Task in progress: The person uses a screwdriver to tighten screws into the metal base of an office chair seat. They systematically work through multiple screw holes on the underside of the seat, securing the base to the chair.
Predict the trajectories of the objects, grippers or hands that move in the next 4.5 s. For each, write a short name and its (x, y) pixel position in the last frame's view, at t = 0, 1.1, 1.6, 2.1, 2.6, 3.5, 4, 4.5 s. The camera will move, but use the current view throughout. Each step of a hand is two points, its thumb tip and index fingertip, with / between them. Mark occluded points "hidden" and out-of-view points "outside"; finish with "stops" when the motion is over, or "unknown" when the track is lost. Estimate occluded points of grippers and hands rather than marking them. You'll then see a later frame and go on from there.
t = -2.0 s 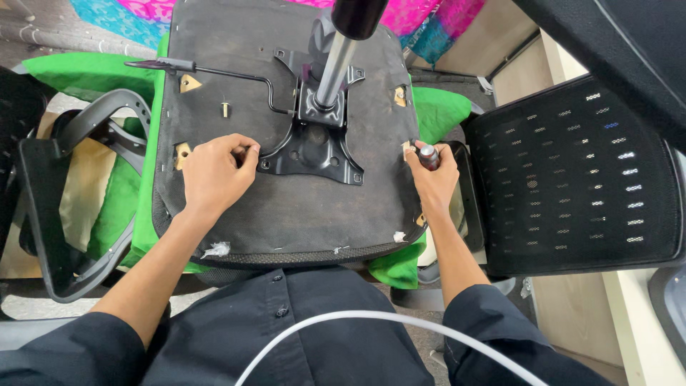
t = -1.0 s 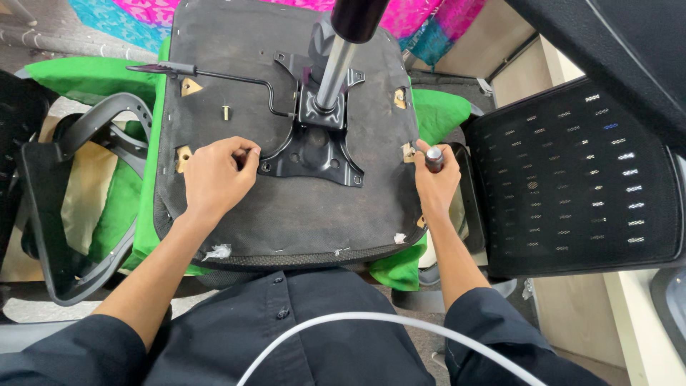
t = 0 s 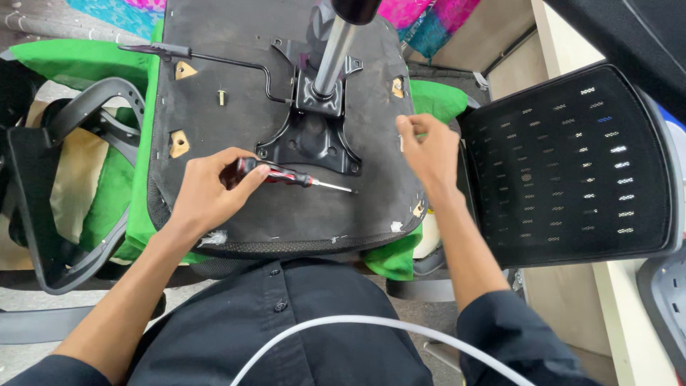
red and black screwdriver: (289, 177) (297, 183) (297, 181) (290, 179) (286, 154) (452, 57) (448, 50) (447, 41)
silver bolt: hidden (405, 138) (342, 132) (241, 123) (274, 110) stops
left hand: (264, 171)/(255, 163) (270, 180)/(259, 172) (269, 183)/(261, 164) (270, 190)/(265, 166) (262, 141)/(265, 138) (266, 147)/(267, 144) stops
right hand: (395, 124)/(403, 122) (403, 148)/(409, 134) (385, 129)/(387, 124) (246, 124)/(246, 114) (282, 166)/(275, 135) (444, 54)/(455, 53) (437, 48)/(446, 47) (437, 39)/(453, 33)

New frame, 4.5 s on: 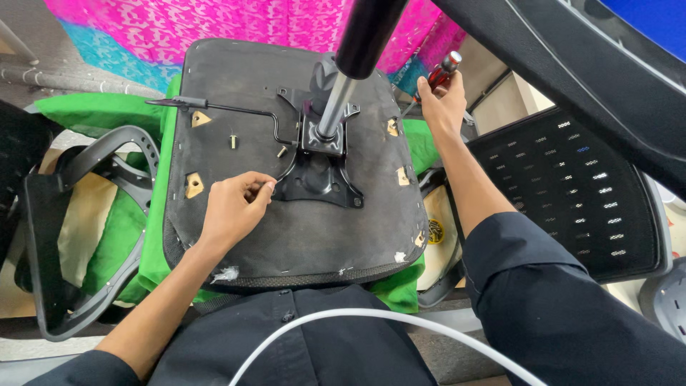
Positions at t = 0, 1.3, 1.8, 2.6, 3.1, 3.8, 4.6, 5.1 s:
right hand: (423, 81)/(437, 75) (428, 78)/(444, 67) (430, 76)/(446, 70) (434, 76)/(444, 64) (433, 79)/(447, 64) (433, 77)/(441, 67) (424, 82)/(439, 74) (425, 81)/(438, 74)

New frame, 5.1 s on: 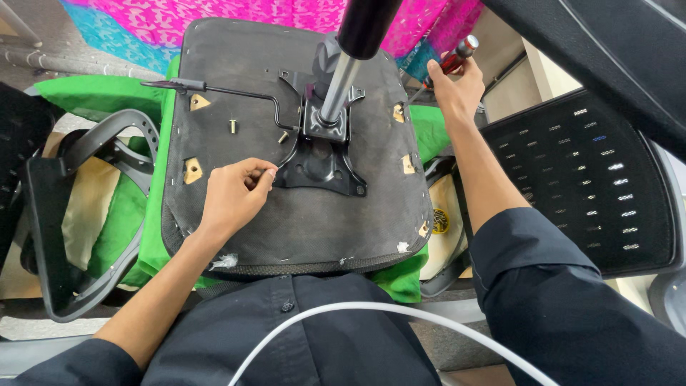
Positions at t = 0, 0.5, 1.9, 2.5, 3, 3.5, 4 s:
right hand: (434, 65)/(448, 58) (436, 67)/(453, 57) (451, 60)/(464, 49) (443, 64)/(460, 55) (445, 67)/(456, 56) (446, 61)/(455, 52) (447, 55)/(458, 44)

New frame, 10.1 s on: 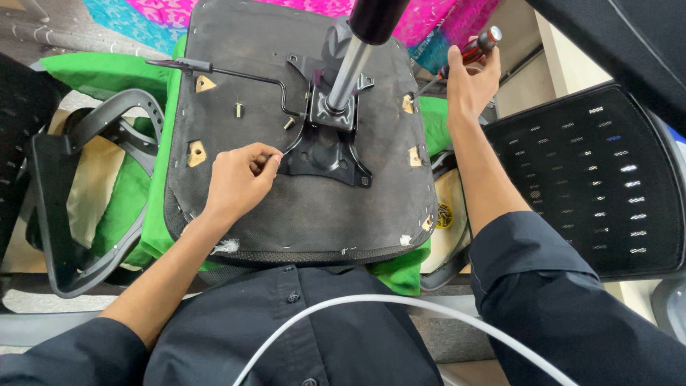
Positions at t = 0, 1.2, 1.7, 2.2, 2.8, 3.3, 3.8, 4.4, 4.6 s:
red and black screwdriver: (458, 63) (455, 86) (311, 187) (324, 190) stops
left hand: (278, 158)/(278, 154) (280, 160)/(281, 155) (300, 183)/(293, 154) (299, 176)/(290, 172) stops
right hand: (455, 51)/(472, 42) (444, 72)/(472, 56) (306, 200)/(299, 168) (410, 95)/(417, 94) (408, 98)/(411, 102) (409, 104)/(407, 100) (405, 104)/(409, 97) (406, 103)/(415, 99) (406, 102)/(416, 102)

